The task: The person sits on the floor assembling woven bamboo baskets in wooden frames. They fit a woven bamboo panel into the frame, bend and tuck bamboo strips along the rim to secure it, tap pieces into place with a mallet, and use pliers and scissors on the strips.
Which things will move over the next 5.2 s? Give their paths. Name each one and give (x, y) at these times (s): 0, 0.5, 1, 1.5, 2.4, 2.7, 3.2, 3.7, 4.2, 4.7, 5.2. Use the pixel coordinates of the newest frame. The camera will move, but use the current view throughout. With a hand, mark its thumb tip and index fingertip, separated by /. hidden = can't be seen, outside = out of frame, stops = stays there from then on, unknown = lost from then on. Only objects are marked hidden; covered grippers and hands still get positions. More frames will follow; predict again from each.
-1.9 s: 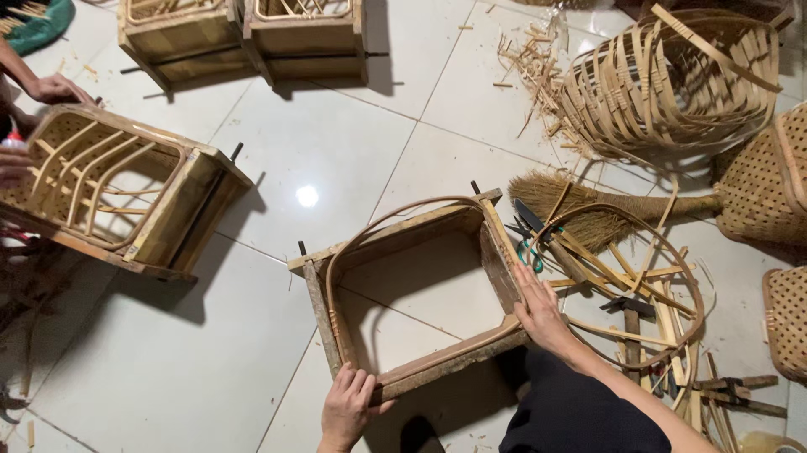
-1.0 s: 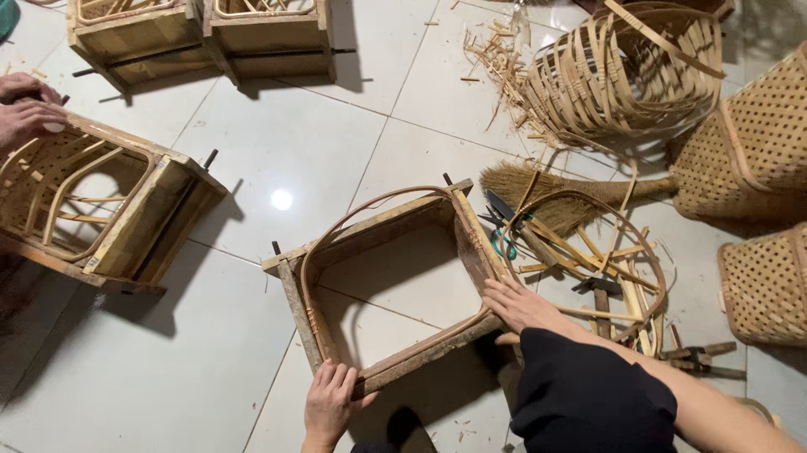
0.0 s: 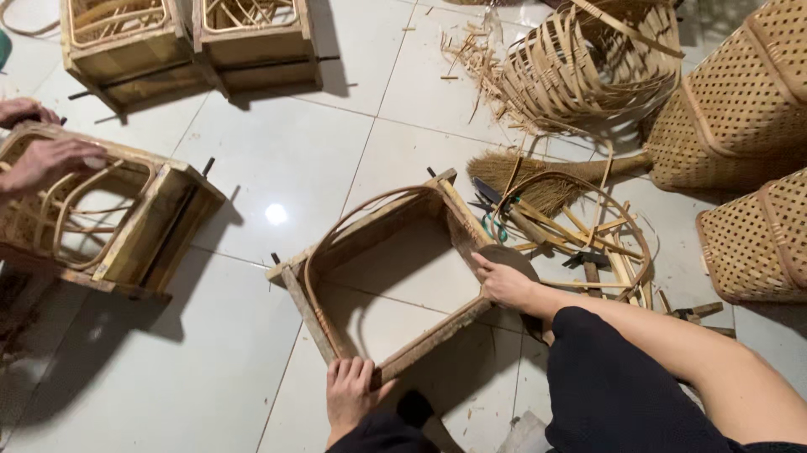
rectangular wooden mould frame: (388, 289) (393, 287) (395, 291) (394, 297) (391, 294) (392, 298) (399, 296) (411, 290) (410, 290) (405, 289) (397, 285)
bamboo rim hoop: (393, 279) (400, 281) (398, 287) (400, 298) (400, 291) (400, 294) (403, 292) (410, 288) (410, 290) (408, 289) (399, 287)
left hand: (392, 382)/(367, 371) (394, 393)/(371, 380) (308, 311)/(296, 315) (305, 298)/(290, 310) (389, 251)/(380, 247) (387, 248)/(383, 243) (386, 244)/(382, 241) (409, 237)/(376, 226) (405, 235)/(376, 227) stops
right hand: (495, 296)/(499, 287) (455, 215)/(430, 202) (392, 231)/(371, 223) (404, 247)/(386, 247) (449, 209)/(434, 177) (458, 226)/(444, 190) (520, 292)/(501, 277) (430, 371)/(429, 359) (427, 373)/(431, 361) (427, 375)/(427, 358) (429, 361)/(427, 360)

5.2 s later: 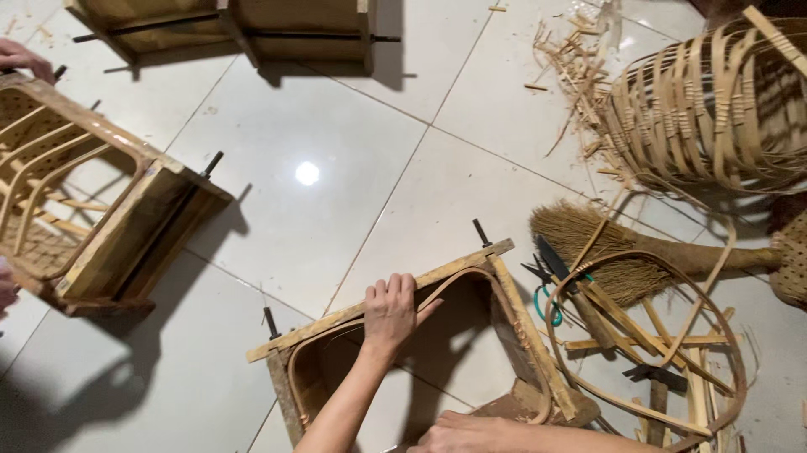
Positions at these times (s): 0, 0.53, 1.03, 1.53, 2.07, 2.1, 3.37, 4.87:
rectangular wooden mould frame: (416, 359) (415, 355) (411, 381) (400, 383) (389, 355) (389, 355) (398, 342) (414, 361)
bamboo rim hoop: (419, 362) (416, 361) (411, 388) (402, 387) (390, 359) (390, 359) (396, 347) (415, 346)
left hand: (439, 299)/(404, 290) (434, 295)/(406, 282) outside/(445, 439) outside/(451, 451) (448, 444)/(441, 436) (448, 442)/(440, 434) (428, 432)/(424, 425) (263, 362)/(232, 347)
right hand: outside outside/(427, 452) outside/(489, 428) (527, 444)/(499, 412) (529, 413)/(528, 411) (528, 410)/(526, 409) (513, 401)/(517, 399) (511, 270)/(513, 254)

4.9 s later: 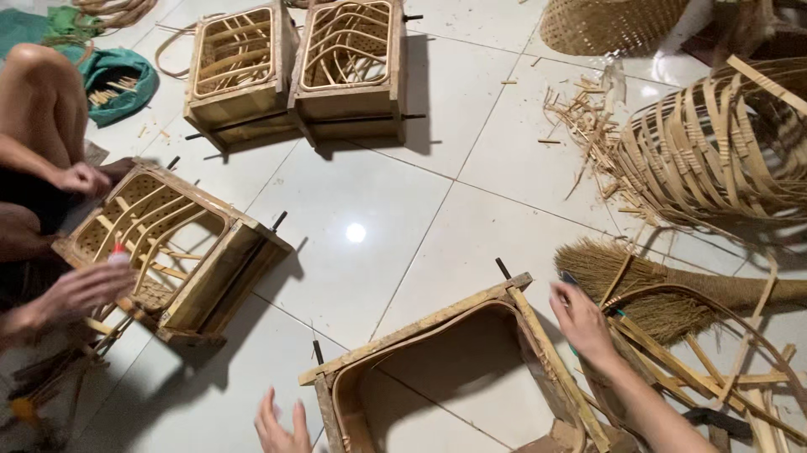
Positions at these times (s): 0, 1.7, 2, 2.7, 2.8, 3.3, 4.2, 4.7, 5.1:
bamboo rim hoop: (706, 365) (732, 385) outside (472, 366) (467, 374) (451, 369) (456, 384) (446, 395) (452, 389)
left hand: (313, 399)/(288, 384) (316, 376)/(318, 373) (401, 438)/(400, 418) outside outside outside outside outside/(417, 428) (425, 448)/(418, 420)
right hand: (545, 312)/(546, 297) (637, 383)/(638, 382) (794, 417)/outside (593, 416)/(585, 397) (589, 409)/(595, 381) (562, 374)/(563, 335) outside/(502, 445) (465, 450)/(456, 413) (470, 444)/(463, 406)

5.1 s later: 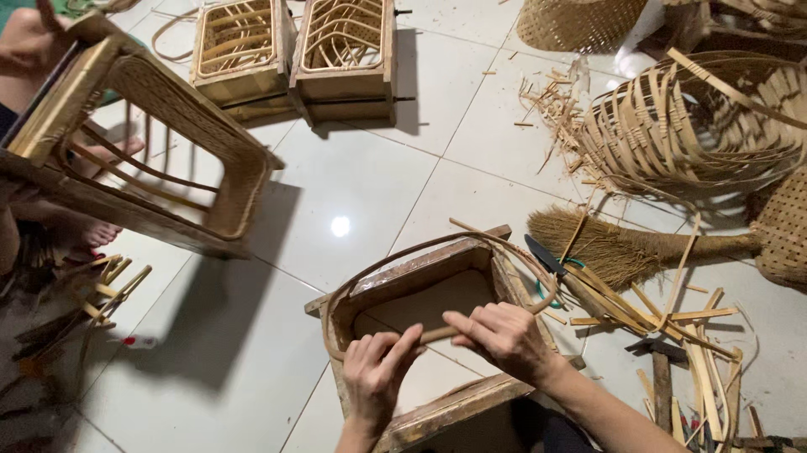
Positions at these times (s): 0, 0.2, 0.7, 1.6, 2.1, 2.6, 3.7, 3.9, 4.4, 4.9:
bamboo rim hoop: (441, 292) (429, 292) (439, 303) (442, 305) (451, 315) (441, 313) (439, 328) (436, 331) (438, 328) (437, 341)
left hand: (419, 349)/(414, 325) (422, 352)/(418, 324) (417, 369)/(415, 344) (402, 441)/(387, 414) outside/(397, 404) outside/(389, 422) outside/(391, 426) outside/(391, 424) (413, 439)/(393, 416) outside/(389, 437)
right hand: (455, 342)/(449, 312) (464, 341)/(454, 314) (484, 354)/(472, 330) (452, 398)/(428, 402) (470, 413)/(446, 405) (443, 415)/(431, 407) (541, 353)/(533, 320) (548, 384)/(540, 347) (554, 368)/(545, 356) (556, 393)/(556, 381)

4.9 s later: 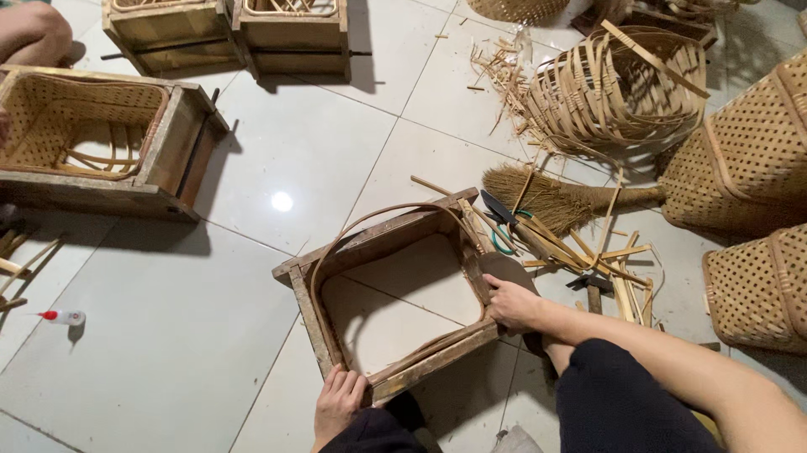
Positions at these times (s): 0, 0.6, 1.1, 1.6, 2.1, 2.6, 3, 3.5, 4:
bamboo rim hoop: (401, 292) (401, 293) (404, 304) (409, 308) (399, 309) (405, 310) (403, 311) (402, 300) (405, 295)
left hand: (380, 402)/(360, 383) (382, 407)/(363, 387) (311, 298)/(294, 305) (314, 285)/(289, 293) (382, 267)/(379, 258) (390, 254)/(383, 242) (390, 267)/(383, 244) (374, 402)/(361, 384) (371, 400)/(357, 387)
right hand: (507, 328)/(508, 318) (394, 225)/(372, 211) (402, 248)/(377, 247) (402, 264)/(381, 262) (412, 257)/(396, 252) (458, 230)/(481, 198) (454, 218)/(482, 196) (530, 249)/(520, 236) (509, 323)/(495, 311)

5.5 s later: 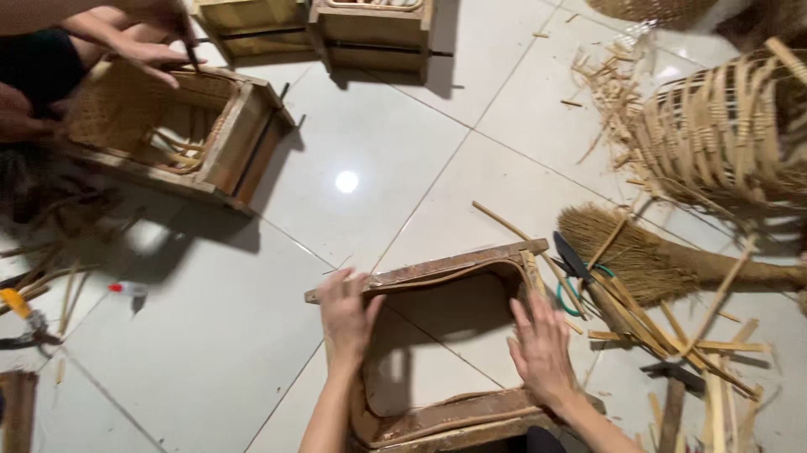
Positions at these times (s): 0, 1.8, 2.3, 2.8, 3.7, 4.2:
rectangular wooden mould frame: (448, 352) (440, 368) stops
bamboo rim hoop: (448, 352) (433, 391) stops
woven bamboo panel loop: hidden hidden outside (417, 256) (455, 370) (452, 362)
left hand: (377, 300)/(364, 278) outside outside (249, 442)/(257, 435) (395, 376)/(403, 355) (402, 333)/(408, 315)

